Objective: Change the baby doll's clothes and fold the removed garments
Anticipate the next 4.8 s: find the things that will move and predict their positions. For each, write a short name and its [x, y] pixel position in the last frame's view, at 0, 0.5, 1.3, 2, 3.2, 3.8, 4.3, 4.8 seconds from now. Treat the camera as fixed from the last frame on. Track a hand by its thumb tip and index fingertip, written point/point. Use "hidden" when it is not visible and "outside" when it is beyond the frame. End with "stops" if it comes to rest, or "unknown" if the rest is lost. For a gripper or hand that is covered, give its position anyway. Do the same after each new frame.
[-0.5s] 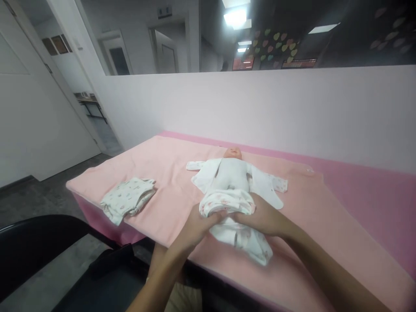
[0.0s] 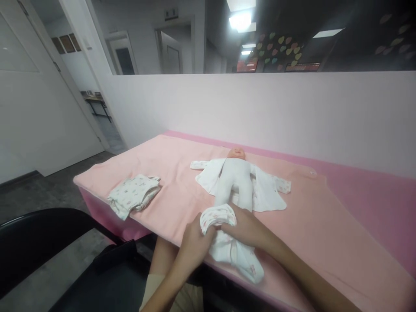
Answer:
white baby pants with pink prints: [228, 240] [228, 240] [233, 213] [236, 217] [231, 215] [231, 213] stops
left hand: [213, 225]/[215, 221] [214, 220]/[219, 223] [218, 203]/[222, 194] [238, 206]/[243, 204] unknown
right hand: [223, 225]/[222, 217] [224, 224]/[225, 210] [241, 199]/[232, 192] [245, 206]/[245, 211] [238, 210]/[234, 216] [241, 215]/[236, 218] [241, 213]/[238, 216] [241, 217]/[237, 219]

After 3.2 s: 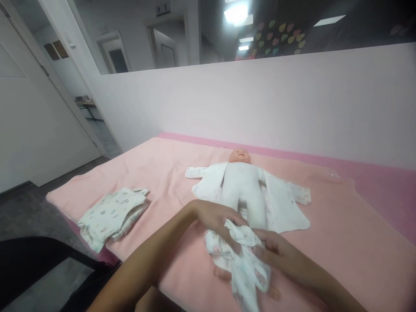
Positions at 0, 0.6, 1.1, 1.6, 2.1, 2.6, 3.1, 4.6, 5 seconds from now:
white baby pants with pink prints: [240, 256] [241, 253] [244, 252] [245, 251] [246, 242] [242, 239] [248, 244] [256, 261] [261, 255]
right hand: [251, 250]/[244, 254] [255, 257]/[248, 258] [255, 255]/[250, 254] [255, 261]/[249, 258] [255, 235]/[240, 231] [252, 257]/[240, 237] [259, 233]/[239, 230] [265, 262]/[244, 233] [269, 252]/[244, 228]

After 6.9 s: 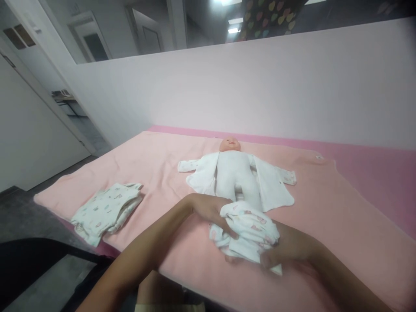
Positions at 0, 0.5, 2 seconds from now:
white baby pants with pink prints: [247, 232] [243, 230] [270, 248]
left hand: [230, 249]/[240, 241] [221, 252]/[235, 236] [266, 247]/[253, 244]
right hand: [265, 268]/[231, 235] [264, 237]/[235, 230] [276, 262]/[281, 257]

